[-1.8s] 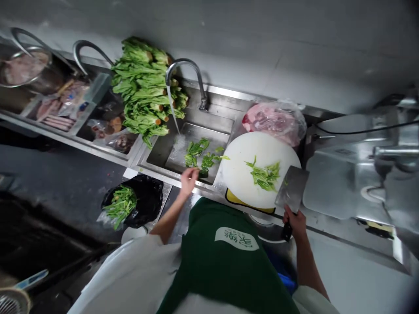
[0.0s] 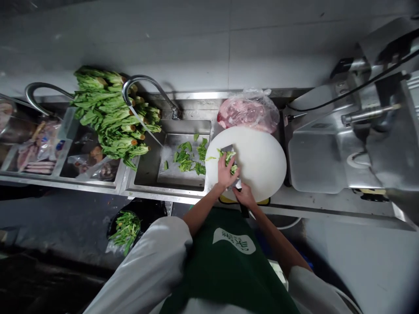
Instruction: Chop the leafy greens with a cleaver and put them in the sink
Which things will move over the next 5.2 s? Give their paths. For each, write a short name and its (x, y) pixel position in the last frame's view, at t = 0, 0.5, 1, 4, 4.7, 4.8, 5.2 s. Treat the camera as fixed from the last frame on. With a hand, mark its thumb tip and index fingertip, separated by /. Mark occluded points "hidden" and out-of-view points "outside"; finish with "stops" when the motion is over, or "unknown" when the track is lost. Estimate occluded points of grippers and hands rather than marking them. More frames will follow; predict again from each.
steel cleaver with black handle: (232, 164) (194, 164) (233, 157) (246, 166) (266, 172) (270, 177) (268, 177)
handful of chopped greens: (228, 160) (160, 159) (161, 158) hidden hidden hidden hidden
head of leafy lettuce: hidden hidden hidden (41, 110) (204, 152) (227, 157) (235, 174)
head of leafy lettuce: hidden hidden hidden (43, 89) (204, 140) (226, 145) (225, 146)
left hand: (239, 168)/(234, 156) (168, 155)/(170, 149) (186, 162)/(188, 164) (44, 113)/(27, 87) (225, 165)/(227, 152) (246, 169)/(244, 157) (238, 157)/(242, 145)
right hand: (232, 187)/(234, 189) (193, 177)/(196, 180) (222, 179)/(227, 182) (235, 182)/(237, 181) (265, 196)/(267, 188) (269, 198)/(271, 191) (268, 200)/(267, 194)

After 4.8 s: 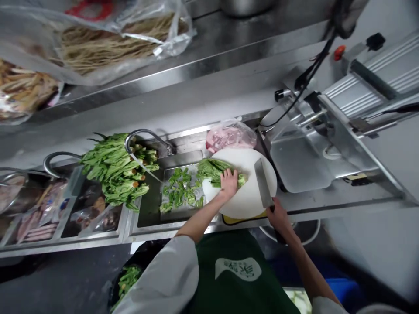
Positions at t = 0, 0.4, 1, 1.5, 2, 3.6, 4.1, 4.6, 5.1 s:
steel cleaver with black handle: (264, 187) (262, 187) (255, 184) (255, 183) (251, 175) (261, 173) stops
head of leafy lettuce: (221, 177) (232, 191) (231, 191) (232, 190) (231, 188) (238, 188) (235, 190) (236, 194) (236, 190)
head of leafy lettuce: (217, 167) (217, 168) (217, 181) (217, 180) (217, 180) (223, 174) (219, 181) (219, 187) (219, 165)
left hand: (239, 184)/(234, 173) (230, 175)/(231, 164) (242, 192)/(233, 171) (242, 188)/(233, 170) (240, 192)/(233, 171) (103, 281)/(102, 285) (226, 187)/(228, 178) (228, 205)/(230, 194) (226, 199)/(225, 190)
right hand: (268, 207)/(268, 199) (268, 209)/(266, 204) (261, 201)/(261, 201) (266, 206)/(264, 207) (261, 192)/(261, 195) unknown

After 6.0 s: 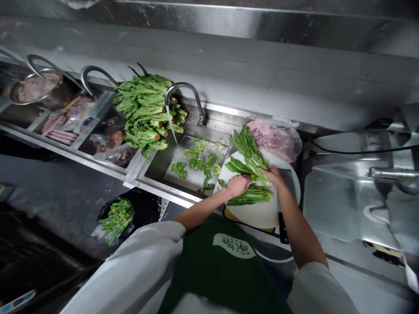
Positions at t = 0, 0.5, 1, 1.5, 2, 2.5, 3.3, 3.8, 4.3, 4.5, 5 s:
steel cleaver with black handle: (289, 189) (289, 189) (289, 189) (289, 189) (285, 194) (274, 201) (252, 197) (249, 195) (255, 219) (260, 219) (262, 220)
head of leafy lettuce: (250, 195) (250, 195) (250, 195) (250, 195) (241, 188) (242, 191) (239, 190) (236, 195) (239, 190) stops
loose lettuce leaf: (224, 183) (200, 194) (175, 205) (158, 201) stops
left hand: (252, 185)/(248, 186) (233, 194)/(230, 198) (161, 207)/(160, 216) (162, 190)/(163, 189) (243, 201)/(248, 195) (217, 198)/(218, 199) (248, 202)/(249, 200) (238, 212)/(238, 210) (242, 209)/(242, 206) (240, 210)/(240, 206) (244, 206)/(245, 201)
right hand: (259, 169)/(261, 168) (242, 168)/(257, 158) (246, 168)/(262, 157) (251, 201)/(254, 191) (278, 219)/(287, 209) (284, 234)/(285, 236) (264, 218)/(263, 220) (262, 215)/(263, 217) (274, 253)/(273, 258) (276, 252)/(276, 256) (277, 249)/(278, 251)

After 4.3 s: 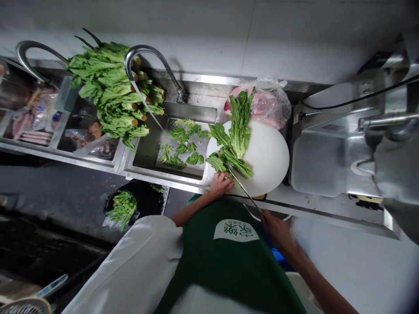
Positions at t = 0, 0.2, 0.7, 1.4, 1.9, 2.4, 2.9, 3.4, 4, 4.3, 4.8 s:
steel cleaver with black handle: (244, 189) (249, 188) (251, 189) (253, 191) (250, 186) (248, 187) (246, 184) (249, 186) (278, 190) (279, 189) (268, 190)
left hand: (232, 183)/(232, 180) (230, 184)/(230, 180) (233, 179)/(234, 174) (233, 179)/(233, 178) (234, 178)/(234, 177) (233, 179)/(234, 177) (233, 179)/(234, 177) (231, 178)/(232, 176) (252, 171)/(252, 169) (240, 171)/(239, 171) (251, 179)/(250, 178)
right hand: (262, 216)/(262, 220) (265, 215)/(265, 218) (266, 212)/(267, 214) (273, 215)/(276, 218) (269, 207)/(272, 208) (266, 204)/(268, 205) (264, 203)/(266, 203) (269, 206)/(271, 209) (291, 217)/(292, 221) (293, 215)/(297, 220) (290, 210)/(296, 213)

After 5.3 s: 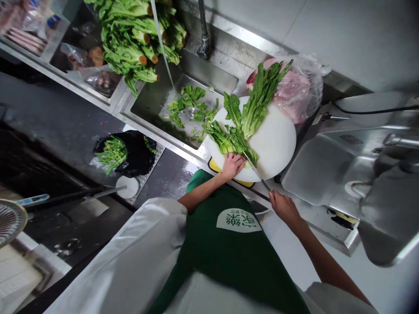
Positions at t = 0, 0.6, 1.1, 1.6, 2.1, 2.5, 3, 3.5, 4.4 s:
steel cleaver with black handle: (257, 172) (255, 175) (253, 174) (254, 178) (278, 179) (279, 177) (279, 174) (270, 173) (277, 166)
head of leafy lettuce: (230, 144) (232, 143) (232, 143) (230, 143) (238, 150) (242, 148) (243, 148) (238, 150) (250, 156)
left hand: (245, 163)/(245, 161) (243, 163)/(244, 162) (242, 163)/(242, 162) (240, 164)/(241, 163) (226, 154)/(243, 146) (239, 156)/(251, 148) (257, 157)/(265, 155) (232, 161)/(243, 148) (239, 146)/(238, 139)
right hand: (271, 196)/(274, 200) (267, 197)/(269, 202) (263, 197)/(264, 203) (264, 202)/(264, 208) (277, 202)/(275, 209) (274, 199)/(271, 204) (272, 195)/(269, 199) (268, 195)/(265, 199) (269, 192)/(266, 196)

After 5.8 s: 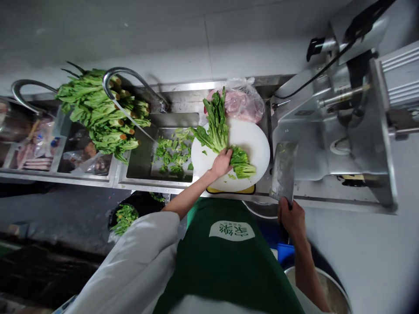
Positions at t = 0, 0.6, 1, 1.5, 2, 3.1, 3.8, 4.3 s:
steel cleaver with black handle: (284, 174) (281, 172) (260, 167) (264, 167) (264, 167) hidden (258, 161) (232, 161)
head of leafy lettuce: (240, 163) (236, 174) (167, 165) stops
head of leafy lettuce: (216, 123) (216, 123) (216, 123) (216, 123) (216, 123) (216, 123) (206, 144) (201, 142)
left hand: (233, 167)/(233, 152) (230, 182)/(232, 166) (183, 162)/(178, 153) (212, 173)/(214, 171) (241, 182)/(243, 179) (189, 173)/(197, 166) (218, 169)/(221, 159) (224, 160)/(224, 159)
right hand: (281, 199)/(280, 211) (277, 195)/(275, 204) (264, 188)/(264, 193) stops

